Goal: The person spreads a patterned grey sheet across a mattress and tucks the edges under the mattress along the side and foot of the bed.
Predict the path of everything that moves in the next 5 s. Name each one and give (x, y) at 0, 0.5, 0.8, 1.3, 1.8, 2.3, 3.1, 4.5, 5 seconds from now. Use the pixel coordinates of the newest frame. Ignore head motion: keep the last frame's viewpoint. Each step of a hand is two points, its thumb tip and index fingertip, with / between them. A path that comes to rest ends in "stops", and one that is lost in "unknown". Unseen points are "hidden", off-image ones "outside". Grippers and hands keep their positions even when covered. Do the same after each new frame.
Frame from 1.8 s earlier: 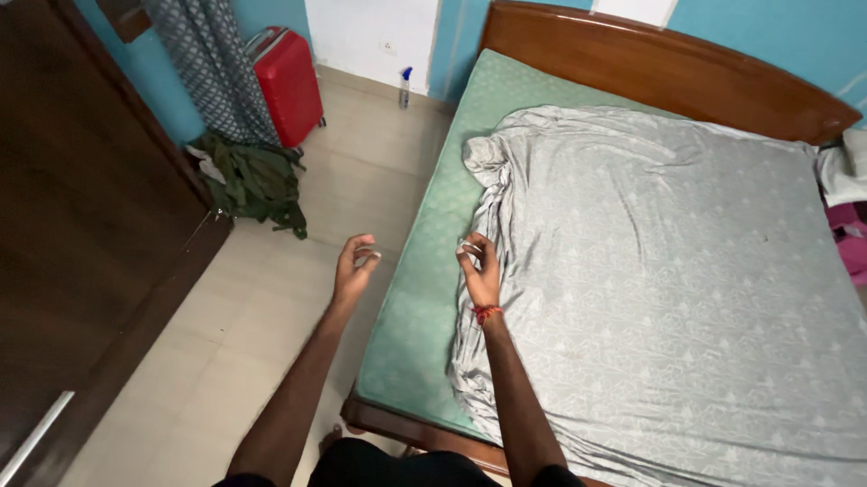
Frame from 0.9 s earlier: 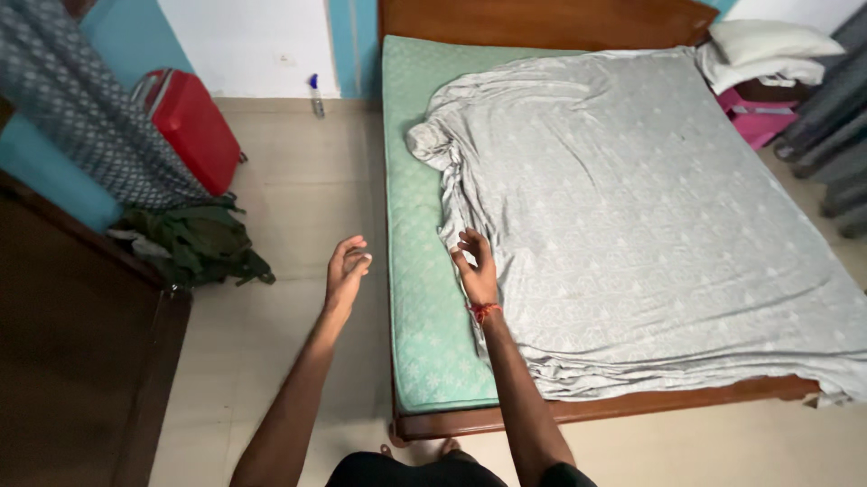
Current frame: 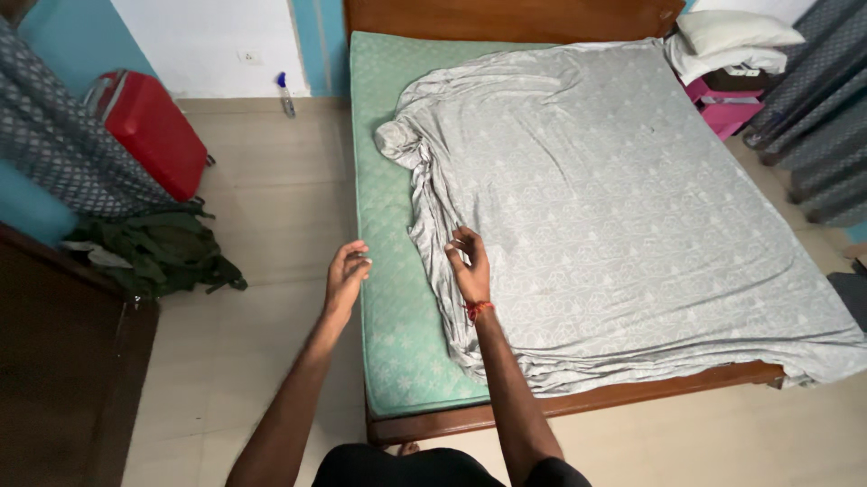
left hand: (367, 263)/(362, 244) (361, 250)/(357, 230) (343, 244)/(341, 225) (331, 241)/(332, 223) (353, 247)/(355, 230) (372, 255)/(376, 237) (374, 238)/(378, 222) (337, 218)/(343, 204) (341, 214)/(347, 200)
right hand: (449, 249)/(460, 230) (444, 246)/(456, 229) (423, 245)/(438, 228) (410, 248)/(426, 234) (434, 264)/(451, 250) (463, 277)/(479, 264) (458, 263)/(475, 256) (404, 237)/(426, 233) (414, 237)/(434, 233)

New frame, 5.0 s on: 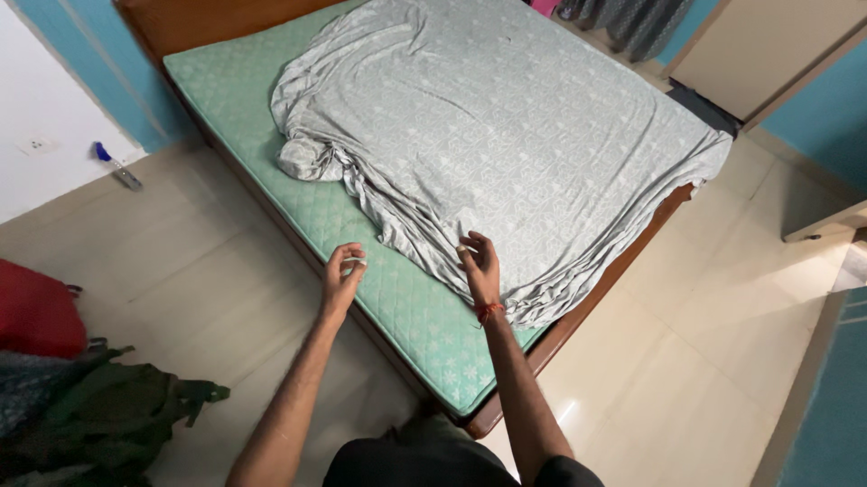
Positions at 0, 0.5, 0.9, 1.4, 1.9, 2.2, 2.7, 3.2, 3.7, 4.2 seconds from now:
left hand: (363, 268)/(359, 251) (384, 237)/(380, 222) (407, 221)/(405, 206) (418, 217)/(416, 203) (413, 200)/(412, 187) (409, 189)/(409, 176) (414, 185)/(417, 172) (431, 192)/(434, 180) (457, 215)/(461, 205) (464, 254)/(467, 248)
right hand: (462, 250)/(469, 235) (482, 224)/(490, 210) (502, 211)/(510, 199) (514, 210)/(521, 200) (504, 197)/(514, 187) (498, 195)/(510, 186) (496, 195)/(512, 188) (509, 212)/(525, 208) (528, 236)/(542, 232) (523, 273)/(534, 269)

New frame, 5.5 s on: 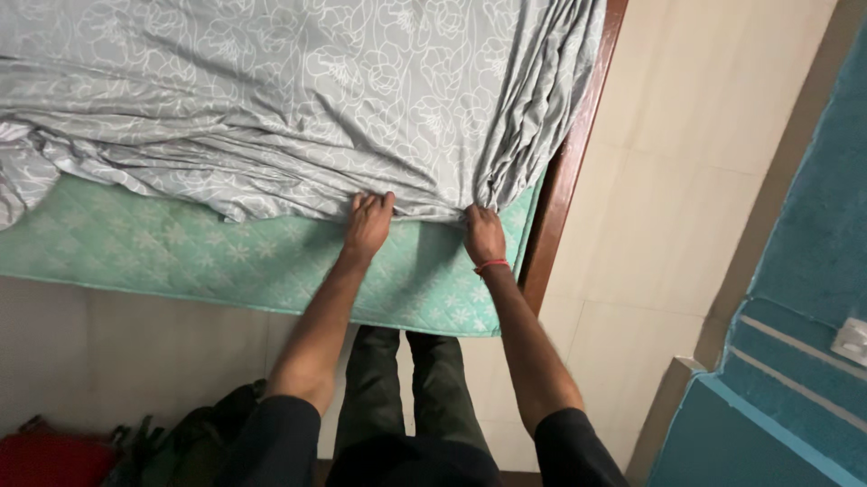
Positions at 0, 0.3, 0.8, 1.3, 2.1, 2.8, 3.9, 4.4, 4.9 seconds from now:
left hand: (386, 209)/(390, 200) (401, 234)/(390, 210) (390, 219)/(394, 212) (403, 221)/(399, 204) (385, 243)/(391, 235) (349, 189)/(344, 173) (384, 240)/(369, 231) (360, 236)/(362, 229) (382, 261)/(359, 238)
right hand: (473, 222)/(470, 217) (465, 219)/(466, 207) (459, 222)/(449, 215) (463, 220)/(461, 206) (413, 214)/(417, 198) (394, 190)/(394, 167) (410, 224)/(405, 215) (410, 226)/(406, 216) (416, 247)/(409, 228)

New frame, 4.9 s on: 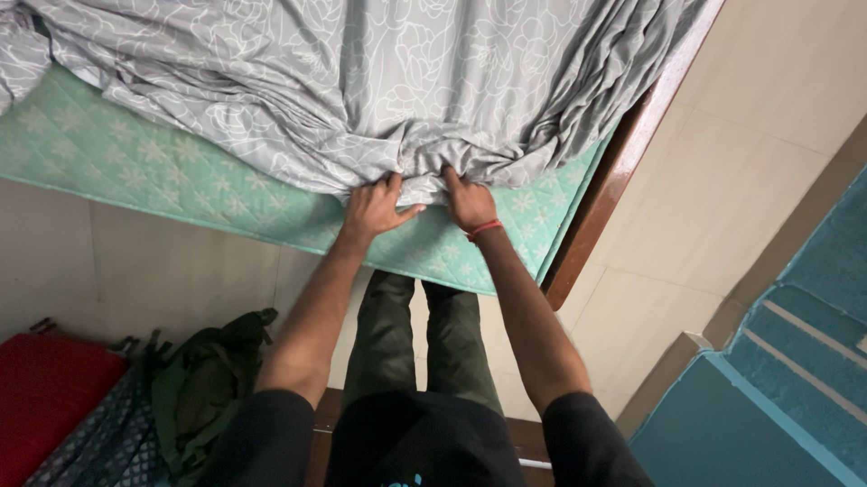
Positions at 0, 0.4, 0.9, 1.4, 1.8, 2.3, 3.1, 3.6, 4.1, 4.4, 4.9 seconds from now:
left hand: (416, 206)/(393, 176) (393, 185)/(395, 173) (416, 219)/(403, 188) (411, 204)/(417, 194) (413, 207)/(417, 189) (414, 246)/(424, 212) (430, 215)/(418, 197) (456, 237)/(456, 185) (481, 216)/(495, 195) (500, 229)/(511, 199) (500, 252)/(518, 223)
right hand: (454, 194)/(448, 171) (451, 196)/(442, 182) (457, 220)/(454, 193) (486, 221)/(485, 197) (496, 215)/(491, 202) (474, 251)/(484, 211) (497, 210)/(488, 184) (485, 234)/(496, 198) (527, 215)/(525, 204) (534, 227)/(537, 206) (562, 233)/(564, 222)

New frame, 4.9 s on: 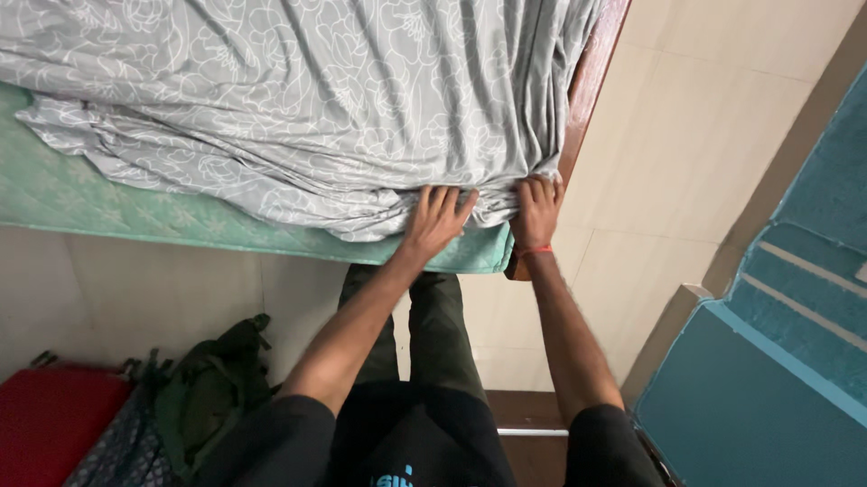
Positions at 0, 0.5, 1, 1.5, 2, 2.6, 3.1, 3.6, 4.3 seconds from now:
left hand: (458, 227)/(471, 194) (462, 221)/(463, 204) (469, 232)/(478, 194) (466, 225)/(447, 215) (409, 259)/(406, 217) (345, 192)/(346, 185) (367, 207)/(354, 211) (357, 267)/(343, 214) (296, 217)/(293, 212)
right hand: (518, 199)/(518, 187) (508, 215)/(506, 196) (534, 208)/(530, 200) (521, 210)/(520, 198) (487, 253)/(480, 203) (424, 211)/(431, 189) (420, 209)/(436, 191) (415, 230)/(408, 184) (394, 240)/(390, 212)

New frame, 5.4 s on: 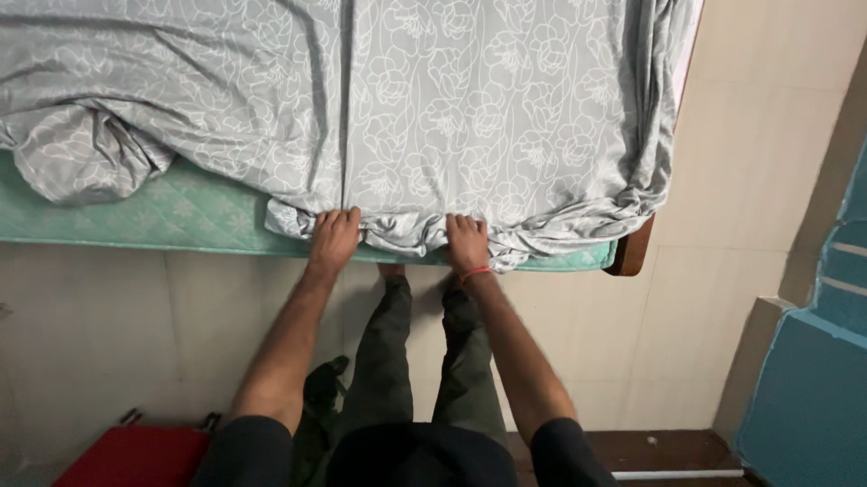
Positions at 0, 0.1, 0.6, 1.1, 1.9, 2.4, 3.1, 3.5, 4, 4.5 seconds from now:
left hand: (355, 226)/(354, 221) (357, 229)/(353, 224) (366, 245)/(354, 223) (457, 276)/(470, 230) (476, 288)/(489, 269) (486, 323)/(486, 286) (469, 260)/(474, 252) (478, 256)/(483, 248) (453, 238)/(455, 231) (388, 217)/(392, 209)
right hand: (453, 236)/(451, 217) (452, 231)/(454, 210) (446, 251)/(448, 221) (496, 274)/(513, 231) (573, 280)/(572, 266) (578, 293)/(573, 277) (536, 265)/(532, 254) (542, 258)/(539, 253) (519, 244)/(519, 232) (473, 225)/(470, 214)

